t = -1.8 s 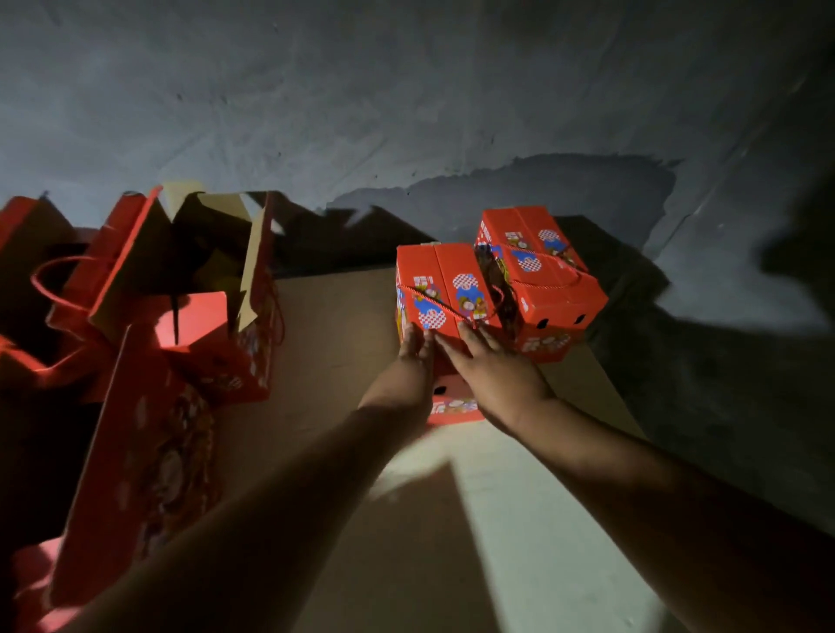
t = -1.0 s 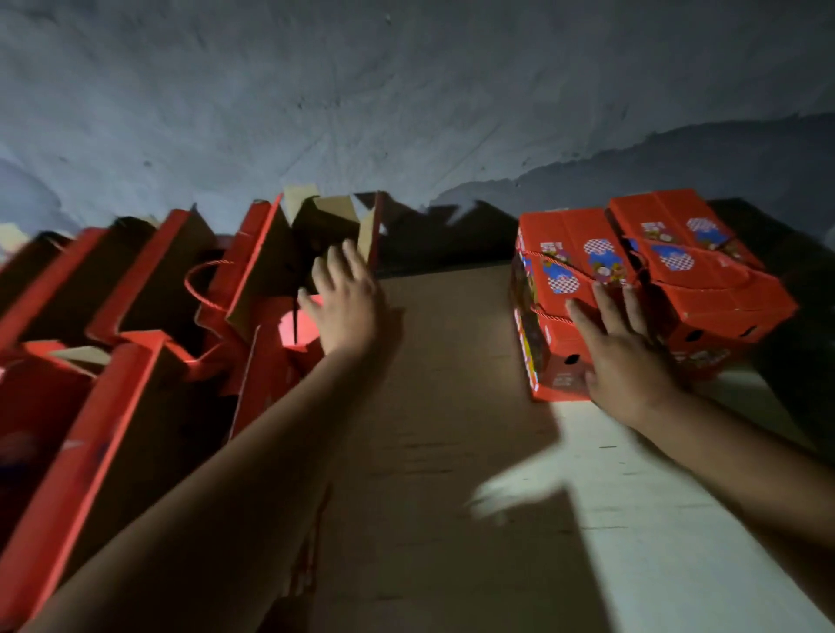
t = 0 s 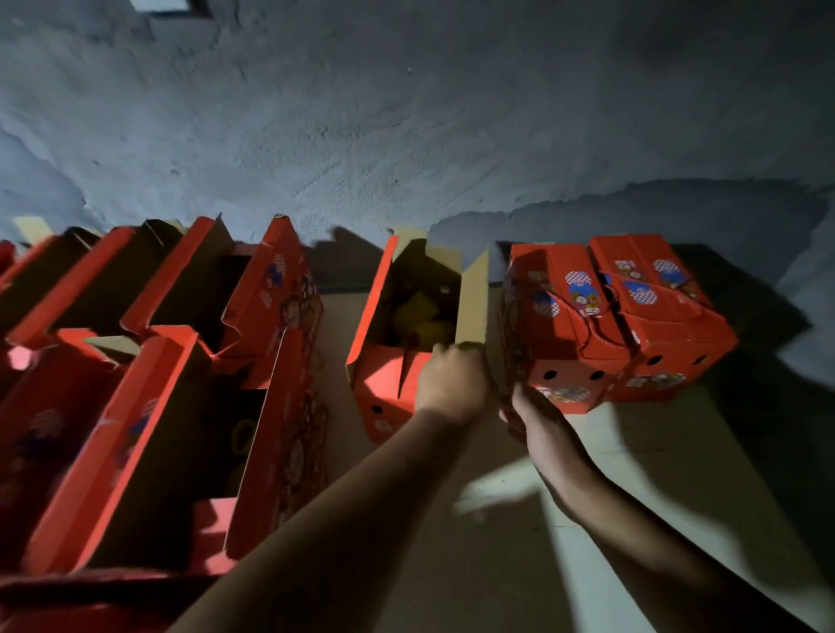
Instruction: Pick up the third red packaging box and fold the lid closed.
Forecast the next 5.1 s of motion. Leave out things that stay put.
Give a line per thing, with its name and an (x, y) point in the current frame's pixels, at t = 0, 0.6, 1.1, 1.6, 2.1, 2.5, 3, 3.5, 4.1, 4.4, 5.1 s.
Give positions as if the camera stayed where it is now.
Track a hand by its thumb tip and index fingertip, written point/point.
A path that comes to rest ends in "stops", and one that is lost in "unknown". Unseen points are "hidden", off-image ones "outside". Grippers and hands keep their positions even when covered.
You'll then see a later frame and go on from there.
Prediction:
red gift box with rope handles: (417, 339) (477, 547) outside hidden outside outside outside outside outside outside outside
left hand: (482, 369)/(475, 364) outside/(528, 627) outside unknown
right hand: (510, 391)/(500, 394) (551, 623)/outside outside unknown

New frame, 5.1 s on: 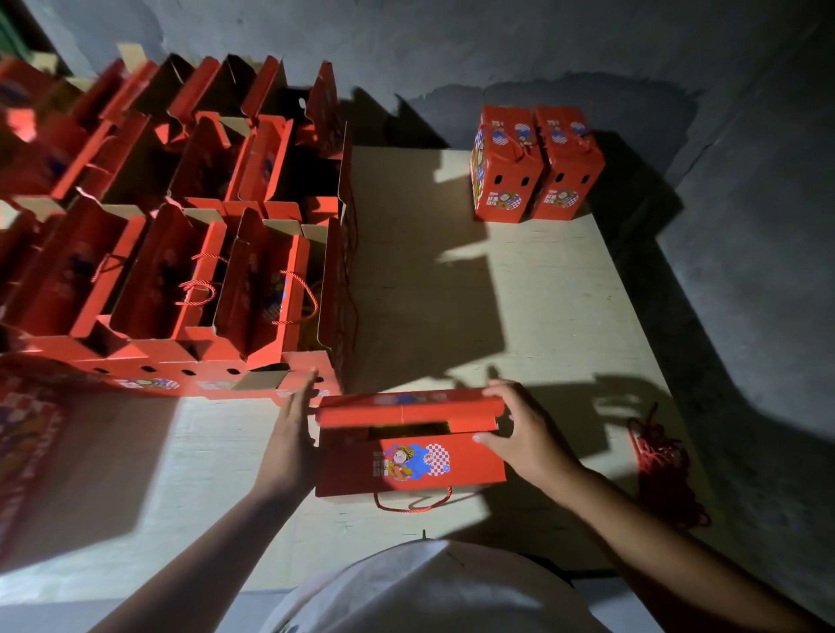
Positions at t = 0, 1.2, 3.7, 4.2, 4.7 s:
red gift box with rope handles: (410, 446) (410, 442) hidden (441, 255) hidden
left hand: (345, 444)/(319, 376) (374, 439)/(368, 386) unknown
right hand: (476, 439)/(485, 391) (452, 497)/(450, 406) unknown

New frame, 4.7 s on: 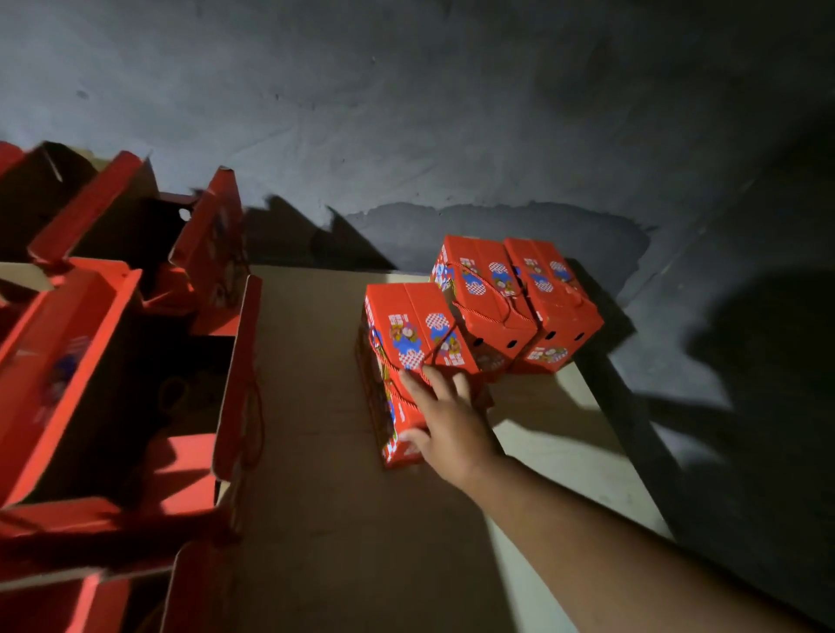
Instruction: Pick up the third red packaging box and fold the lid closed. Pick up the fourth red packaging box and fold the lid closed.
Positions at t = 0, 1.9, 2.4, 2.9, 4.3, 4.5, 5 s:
red gift box with rope handles: (150, 411) hidden outside outside outside outside outside

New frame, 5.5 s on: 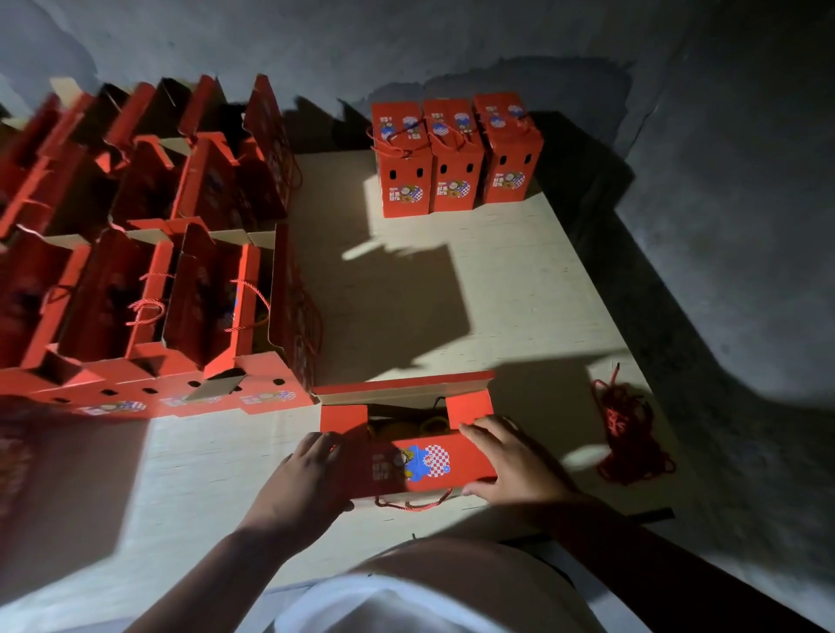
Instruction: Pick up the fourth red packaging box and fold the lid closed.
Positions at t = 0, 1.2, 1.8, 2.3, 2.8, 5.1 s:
left hand: (350, 512)/(357, 443) (333, 456)/(340, 399) (370, 453)/(365, 392) (353, 439)/(320, 396) (351, 444)/(366, 468) unknown
right hand: (460, 491)/(462, 425) (463, 452)/(474, 409) (456, 434)/(447, 389) (459, 505)/(446, 411) (411, 397)/(429, 389) unknown

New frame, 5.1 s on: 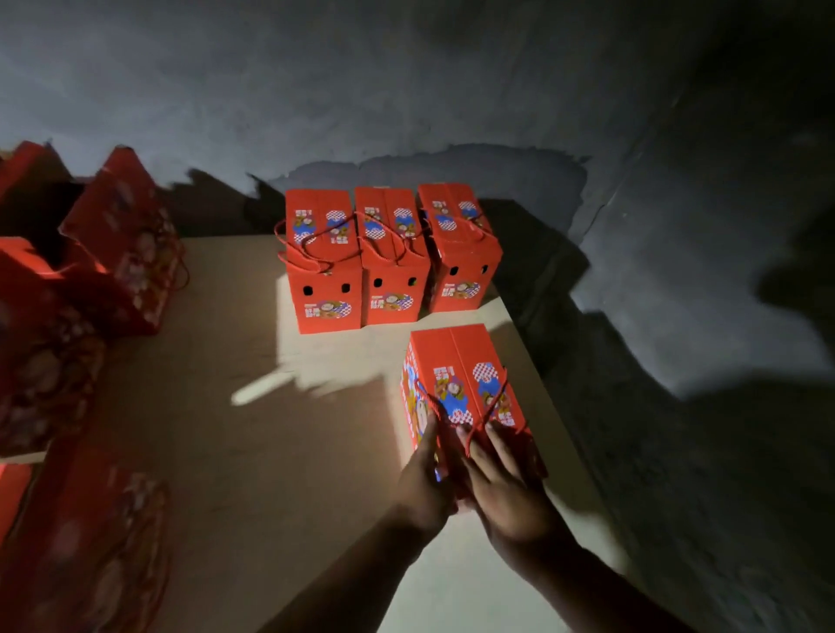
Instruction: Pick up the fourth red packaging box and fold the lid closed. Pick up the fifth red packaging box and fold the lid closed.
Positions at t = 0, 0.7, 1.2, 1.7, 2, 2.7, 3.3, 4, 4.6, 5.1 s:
red gift box with rope handles: (72, 548) (72, 548) (10, 570) (90, 554) (211, 593) outside outside outside outside outside

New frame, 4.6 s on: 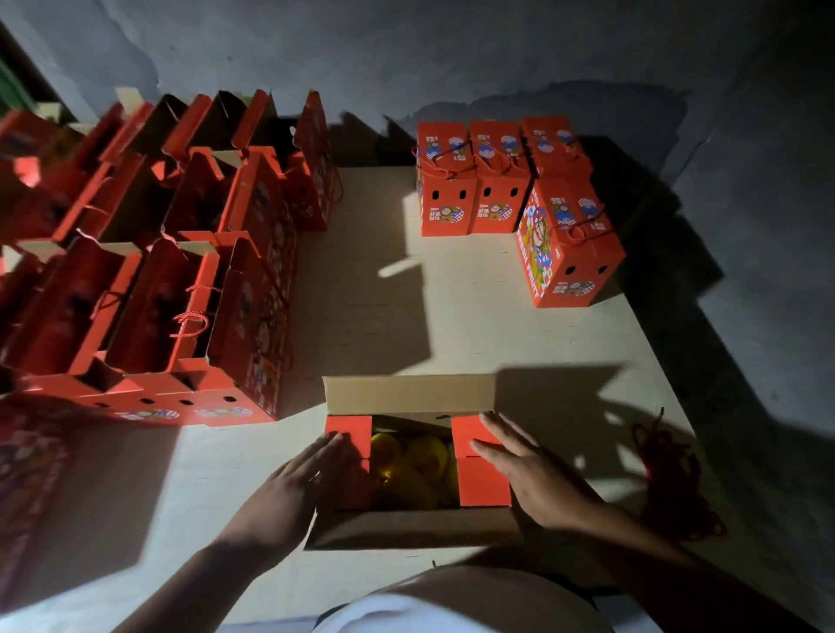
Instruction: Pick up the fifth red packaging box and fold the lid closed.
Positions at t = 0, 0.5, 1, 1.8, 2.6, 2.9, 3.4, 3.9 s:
left hand: (312, 487)/(347, 444) (338, 482)/(345, 447) (360, 521)/(365, 447) (347, 447)/(324, 411) (370, 449)/(379, 401) (383, 462)/(377, 410) (367, 450)/(340, 464) (371, 455)/(364, 485)
right hand: (511, 464)/(473, 434) (483, 486)/(486, 429) (476, 515)/(476, 448) (478, 459)/(502, 391) (462, 445)/(452, 404) (445, 489)/(449, 419) (428, 518)/(417, 471) (426, 416)/(425, 394)

